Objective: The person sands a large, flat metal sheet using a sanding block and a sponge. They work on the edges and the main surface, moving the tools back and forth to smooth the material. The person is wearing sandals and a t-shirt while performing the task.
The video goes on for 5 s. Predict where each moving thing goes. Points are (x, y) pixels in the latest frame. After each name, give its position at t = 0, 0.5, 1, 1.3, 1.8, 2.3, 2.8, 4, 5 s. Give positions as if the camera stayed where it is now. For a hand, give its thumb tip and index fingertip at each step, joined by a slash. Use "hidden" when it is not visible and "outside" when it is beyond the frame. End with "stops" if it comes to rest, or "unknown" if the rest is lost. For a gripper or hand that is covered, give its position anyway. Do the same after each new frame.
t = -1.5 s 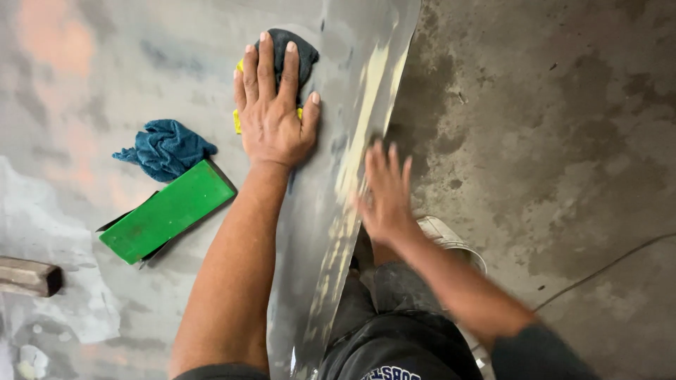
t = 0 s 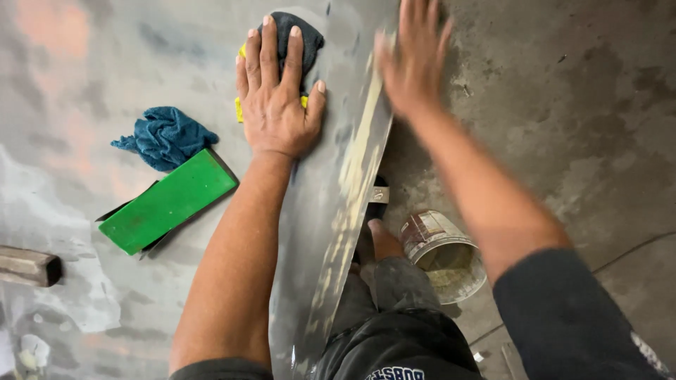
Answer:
dark sanding block: (407, 61) (357, 73) (352, 129) (371, 41) (391, 35) (354, 59) (351, 84) (354, 182) (304, 255)
yellow sponge with dark gray cloth: (285, 61) (281, 61) (277, 58) (277, 59) (278, 55) (274, 58) (275, 59) (278, 119) (257, 263)
left hand: (319, 87)/(294, 30) (312, 85)/(289, 31) (304, 82)/(277, 32) (304, 82)/(277, 31) (306, 81)/(278, 29) (306, 80)/(273, 32) (304, 79)/(269, 32) (300, 139)/(274, 95) (280, 271)/(252, 245)
right hand: (379, 51)/(400, 7) (329, 120)/(328, 67) (332, 152)/(331, 101) (331, 55)/outside (351, 23)/outside (331, 98)/(324, 53) (333, 119)/(331, 68) (332, 199)/(319, 164) (298, 273)/(283, 244)

